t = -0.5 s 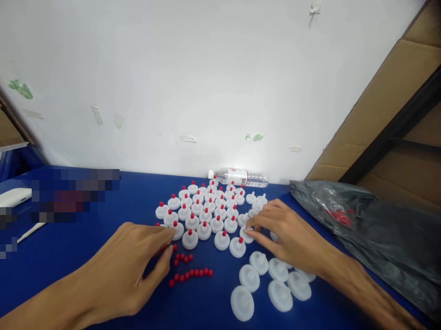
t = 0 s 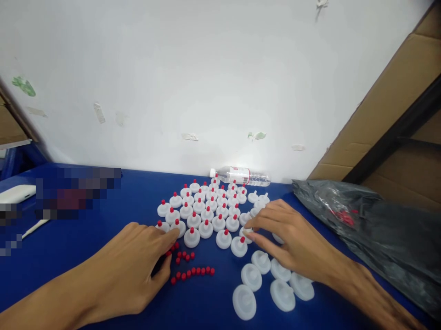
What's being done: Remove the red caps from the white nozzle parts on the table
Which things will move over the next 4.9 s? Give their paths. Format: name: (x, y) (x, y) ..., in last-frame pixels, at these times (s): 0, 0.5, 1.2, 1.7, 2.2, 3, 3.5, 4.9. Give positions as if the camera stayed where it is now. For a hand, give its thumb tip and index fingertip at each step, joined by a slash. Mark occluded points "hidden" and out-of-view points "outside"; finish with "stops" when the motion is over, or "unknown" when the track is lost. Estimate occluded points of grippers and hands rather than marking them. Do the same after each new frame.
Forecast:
white plastic nozzle: (238, 246) (239, 244) (224, 286) (219, 294) (248, 219) (235, 254) stops
small red cap: (243, 239) (243, 240) (206, 301) hidden hidden hidden hidden hidden
left hand: (165, 248)/(171, 256) (168, 244)/(169, 258) (198, 313)/(202, 295) (196, 296)/(196, 303) (173, 230)/(168, 246) (174, 240)/(197, 247) (181, 252)/(196, 264) (181, 253)/(199, 260)
right hand: (248, 235)/(245, 232) (244, 243)/(241, 243) (218, 305)/(215, 296) (218, 295)/(203, 297) (252, 230)/(246, 229) (238, 248)/(234, 242) (255, 215)/(248, 217) (239, 262)/(218, 242)

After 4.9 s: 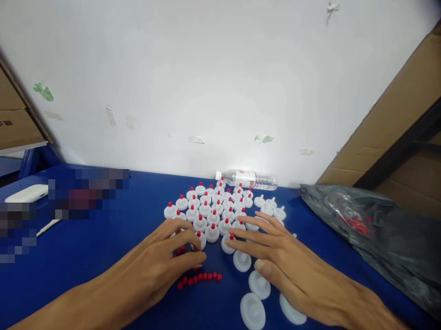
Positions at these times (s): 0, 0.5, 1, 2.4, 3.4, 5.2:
white plastic nozzle: (229, 244) (238, 266) (226, 305) (226, 248) stops
white plastic nozzle: (238, 227) (238, 227) (238, 227) (238, 229) (252, 223) (267, 210)
small red cap: (232, 237) (227, 266) hidden hidden hidden hidden
small red cap: (241, 222) (241, 222) (241, 222) (241, 223) (255, 215) hidden
left hand: (188, 256)/(206, 264) (205, 275)/(212, 268) (211, 289)/(198, 302) (179, 239)/(199, 251) (183, 242)/(193, 254) (179, 238)/(193, 244)
right hand: (247, 269)/(225, 247) (242, 282)/(232, 274) (239, 304)/(222, 292) (255, 240)/(236, 233) (263, 231)/(249, 225) (268, 212)/(257, 207)

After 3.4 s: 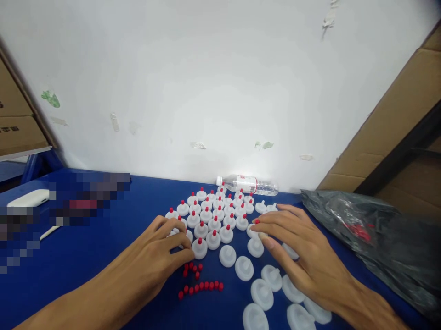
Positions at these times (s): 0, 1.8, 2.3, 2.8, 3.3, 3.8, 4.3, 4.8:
white plastic nozzle: (254, 230) (269, 217) (241, 241) stops
white plastic nozzle: (242, 223) (242, 223) (242, 223) (243, 222) (257, 223) (247, 251) (222, 317) (223, 307)
small red cap: (245, 216) (245, 216) (245, 216) (246, 215) (254, 210) (238, 237) (204, 315) hidden
left hand: (184, 249)/(195, 262) (181, 245)/(195, 251) (201, 260)/(209, 269) (196, 264)/(208, 276) (190, 266)/(211, 278) (191, 263)/(213, 279) (214, 317)/(211, 314) (204, 307)/(220, 306)
right hand: (265, 238)/(251, 232) (270, 219)/(259, 214) (248, 245)/(232, 241) (253, 232)/(238, 223) (255, 232)/(248, 219) (247, 256)/(235, 248) (217, 313)/(209, 314) (219, 308)/(211, 318)

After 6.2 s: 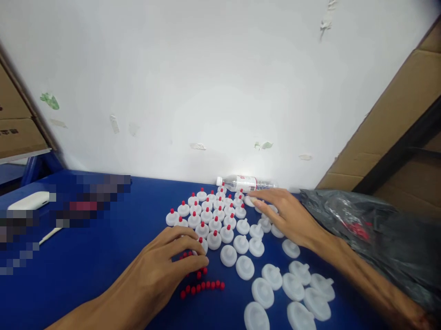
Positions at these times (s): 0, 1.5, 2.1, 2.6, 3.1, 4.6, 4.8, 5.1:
white plastic nozzle: (240, 212) (258, 220) (220, 255) (254, 205) (254, 216) hidden (254, 217) (254, 217)
white plastic nozzle: hidden hidden hidden hidden hidden (232, 222) (259, 185) (254, 200)
small red cap: (243, 205) (248, 215) hidden hidden hidden hidden hidden hidden
left hand: (195, 255)/(210, 267) (192, 254)/(209, 257) (188, 268)/(195, 284) (200, 259)/(211, 260) (197, 263)/(215, 261) unknown
right hand: (255, 202)/(249, 201) (253, 229)/(249, 214) (219, 277)/(214, 279) (250, 202)/(247, 205) (254, 211)/(253, 216) (238, 235)/(226, 243) (254, 191)/(248, 185) (250, 197)/(250, 203)

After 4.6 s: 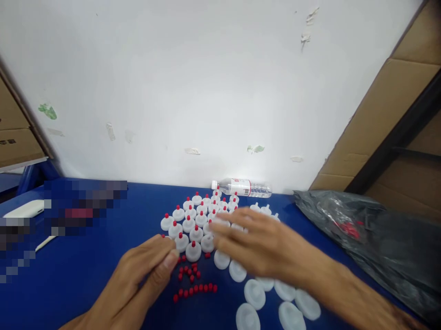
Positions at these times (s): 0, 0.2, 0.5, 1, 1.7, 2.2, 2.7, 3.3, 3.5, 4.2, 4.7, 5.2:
white plastic nozzle: (222, 225) (250, 187) (247, 203) (245, 210) (245, 210) (245, 210) (245, 210) (245, 210) (245, 210) (245, 210) (245, 210) hidden
white plastic nozzle: hidden hidden hidden (237, 206) (248, 198) (240, 210) (228, 230) (250, 201) (250, 201) (250, 201) (250, 201) hidden
white plastic nozzle: hidden (235, 214) (235, 214) (235, 214) (235, 214) (235, 214) (235, 214) (235, 214) (235, 214) (236, 214) (207, 265) (227, 218)
small red cap: hidden hidden hidden hidden (237, 207) (237, 207) (237, 207) (237, 207) (237, 207) (217, 232) (192, 262) hidden
right hand: (227, 237)/(216, 245) (246, 194)/(240, 188) (243, 200)/(243, 206) (244, 198)/(254, 213) (237, 203)/(238, 197) (203, 275)/(199, 287) (227, 230)/(217, 238) (247, 198)/(248, 205) (249, 192)/(251, 202) (234, 213)/(234, 219) (211, 268)/(191, 254) (231, 223)/(217, 229)

